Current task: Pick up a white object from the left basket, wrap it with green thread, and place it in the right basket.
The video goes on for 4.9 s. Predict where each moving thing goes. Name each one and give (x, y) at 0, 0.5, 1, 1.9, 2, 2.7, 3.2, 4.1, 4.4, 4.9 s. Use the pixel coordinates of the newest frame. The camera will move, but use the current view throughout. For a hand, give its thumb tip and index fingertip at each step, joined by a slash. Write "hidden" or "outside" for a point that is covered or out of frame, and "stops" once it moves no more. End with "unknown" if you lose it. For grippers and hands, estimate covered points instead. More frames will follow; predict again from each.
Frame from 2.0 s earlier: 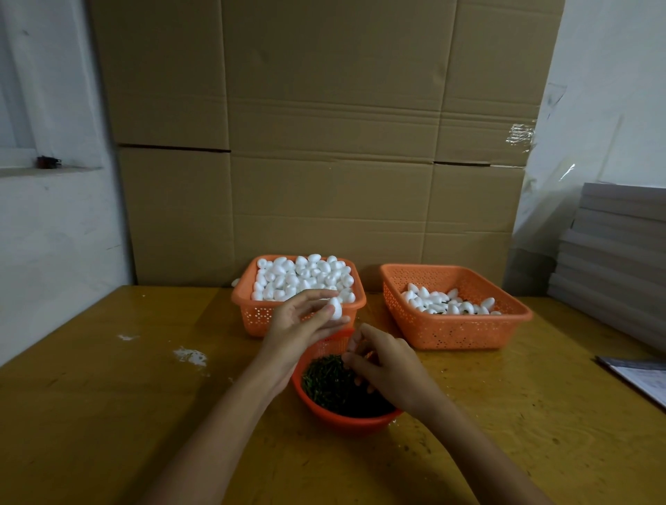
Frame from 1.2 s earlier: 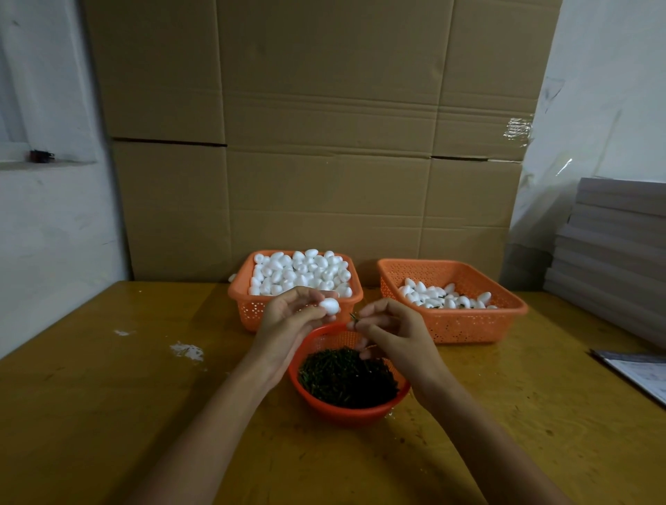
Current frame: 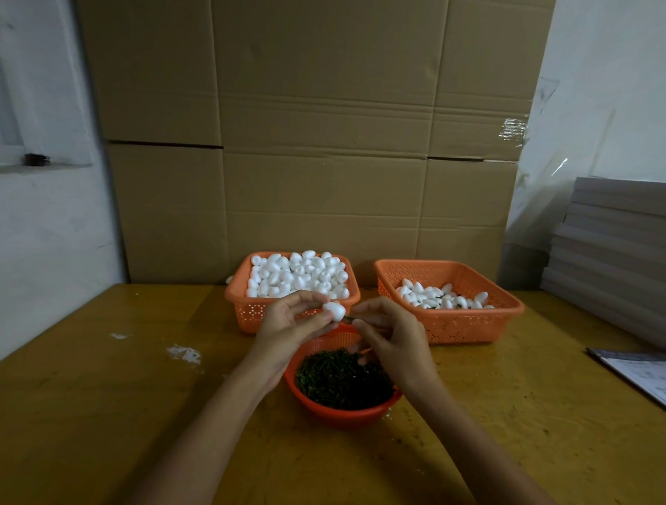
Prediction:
white foam egg: (334, 311) (341, 317) (348, 322) hidden hidden hidden hidden hidden hidden hidden
left hand: (335, 314)/(332, 300) (344, 321)/(340, 305) (349, 330)/(343, 303) (342, 322)/(340, 302) (340, 322)/(339, 311) (324, 302)/(307, 297) (325, 289)/(303, 314) (321, 284)/(304, 306) (313, 280)/(307, 299) (339, 311)/(326, 289)
right hand: (356, 324)/(356, 316) (351, 328)/(357, 323) (353, 327)/(356, 321) (459, 312)/(445, 297) (435, 312)/(419, 302) (322, 391)/(316, 379) (326, 389)/(320, 380) (328, 378)/(326, 373) (328, 379)/(326, 373) (342, 340)/(342, 337)

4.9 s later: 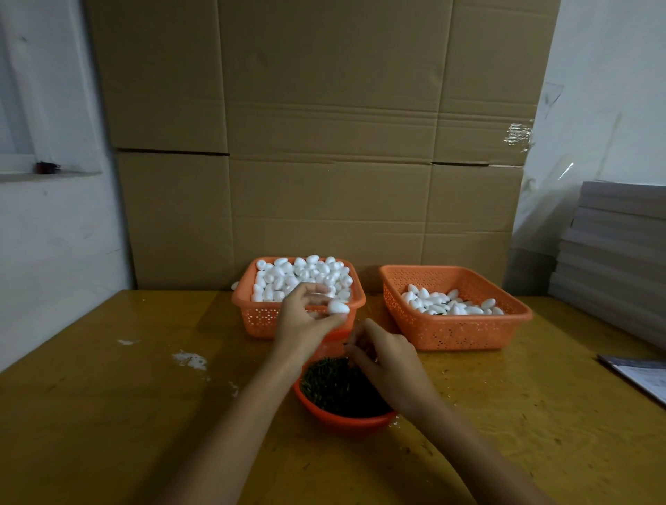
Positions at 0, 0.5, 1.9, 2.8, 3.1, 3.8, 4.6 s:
white foam egg: (338, 308) (338, 312) (338, 316) (337, 328) (338, 327) (339, 319) (343, 324)
left hand: (345, 317)/(332, 295) (343, 313)/(339, 301) (340, 322)/(337, 310) (343, 339)/(344, 323) (348, 336)/(348, 320) (340, 313)/(332, 313) (348, 318)/(338, 316)
right hand: (348, 346)/(349, 343) (364, 326)/(362, 319) (360, 334)/(362, 331) (358, 335)/(361, 332) (358, 336)/(362, 332) (360, 331)/(360, 320) (357, 334)/(363, 327)

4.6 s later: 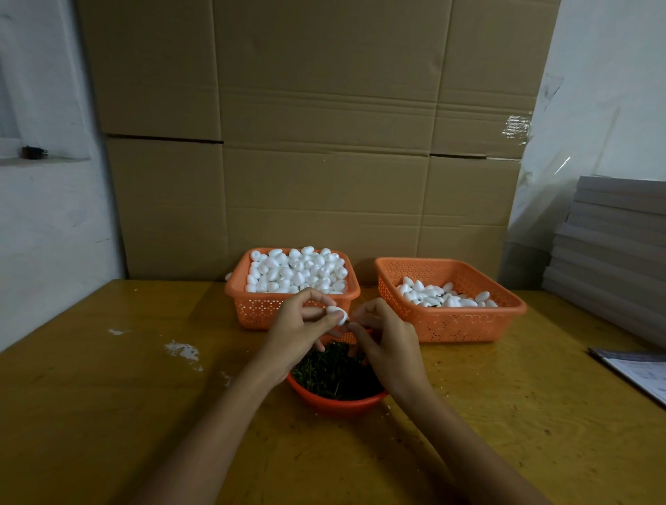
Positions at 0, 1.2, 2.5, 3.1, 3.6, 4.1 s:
left hand: (342, 309)/(332, 307) (332, 294)/(338, 317) (341, 288)/(327, 299) (344, 285)/(330, 305) (315, 265)/(310, 265) (342, 309)/(336, 297)
right hand: (350, 325)/(357, 319) (419, 291)/(416, 293) (320, 383)/(321, 368) (320, 382)/(321, 366) (325, 382)/(319, 366) (338, 370)/(331, 364)

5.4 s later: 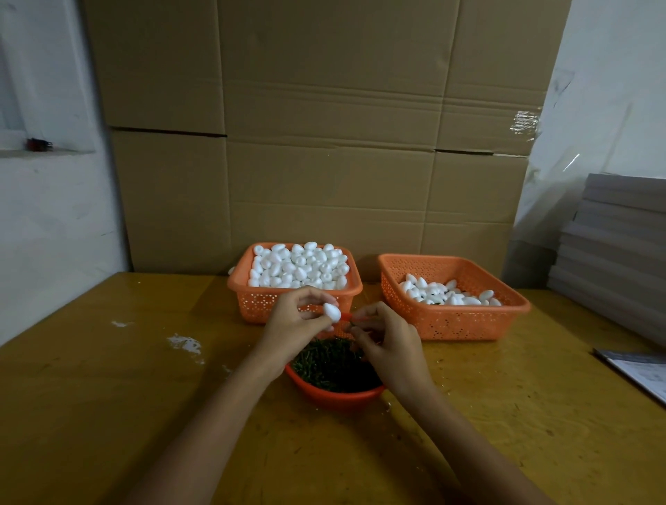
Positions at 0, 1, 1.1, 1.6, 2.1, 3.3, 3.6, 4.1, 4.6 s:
white foam egg: (332, 312) (332, 310) (331, 311) (331, 312) (332, 314) (341, 315) (346, 320) (405, 281) hidden
left hand: (338, 316)/(337, 307) (336, 319)/(333, 306) (333, 321)/(331, 308) (339, 320)/(333, 299) (340, 323)/(341, 304) (342, 315)/(340, 302) (345, 325)/(347, 307) (342, 311)/(342, 297) (344, 322)/(347, 323)
right hand: (354, 330)/(357, 319) (353, 329)/(353, 319) (353, 330)/(354, 320) (355, 333)/(354, 323) (353, 336)/(352, 328) (352, 327)/(363, 316) (352, 330)/(365, 321) (406, 294)/(418, 288) (447, 296)/(449, 292)

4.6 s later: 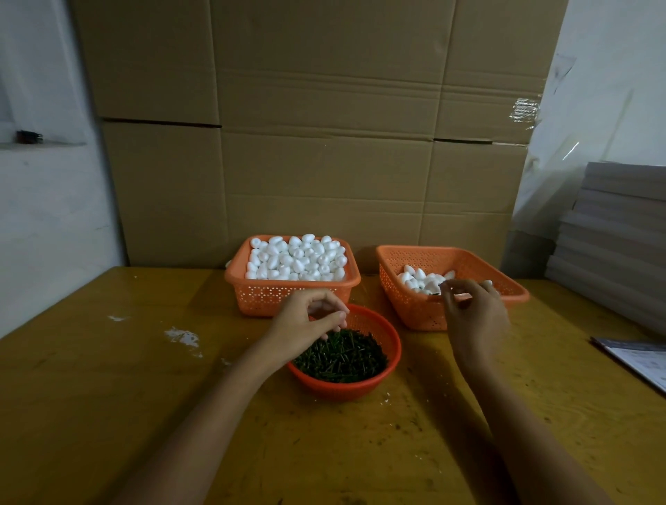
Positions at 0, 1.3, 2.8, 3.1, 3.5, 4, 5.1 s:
left hand: (342, 313)/(345, 315) (339, 291)/(312, 294) (327, 286)/(328, 275) (330, 289)/(333, 277) (336, 305)/(331, 279) (340, 313)/(333, 286) (324, 284)/(329, 276)
right hand: (446, 286)/(447, 282) (329, 359)/(327, 356) (335, 359)/(325, 353) (336, 359)/(326, 353) (336, 359)/(325, 353) (342, 362)/(332, 361) (346, 327)/(347, 321)

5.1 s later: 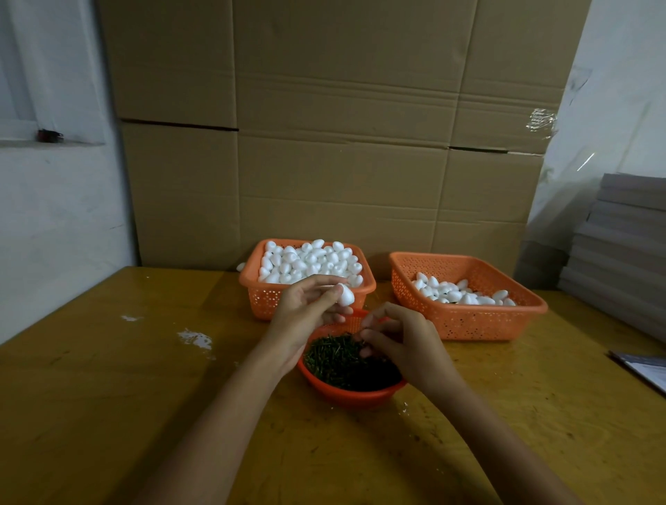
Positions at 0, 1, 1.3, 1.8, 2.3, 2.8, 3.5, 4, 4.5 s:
white foam egg: (344, 296) (353, 306) (358, 308) (364, 318) (374, 310) hidden hidden hidden hidden
short green stem: (362, 329) (368, 324) (371, 318) (373, 327) (385, 318) hidden hidden hidden hidden
left hand: (342, 289)/(348, 281) (350, 300)/(352, 290) (352, 303)/(354, 294) (361, 316)/(362, 306) (356, 298)/(360, 294) (355, 301)/(360, 303) (357, 306)/(360, 312) (354, 309)/(357, 319) (349, 300)/(337, 268)
right hand: (364, 334)/(365, 328) (374, 329)/(365, 299) (375, 326)/(376, 301) (371, 330)/(378, 314) (383, 323)/(385, 307) (464, 300)/(459, 282) (449, 294)/(458, 285) (338, 367)/(342, 367) (335, 367)/(339, 367)

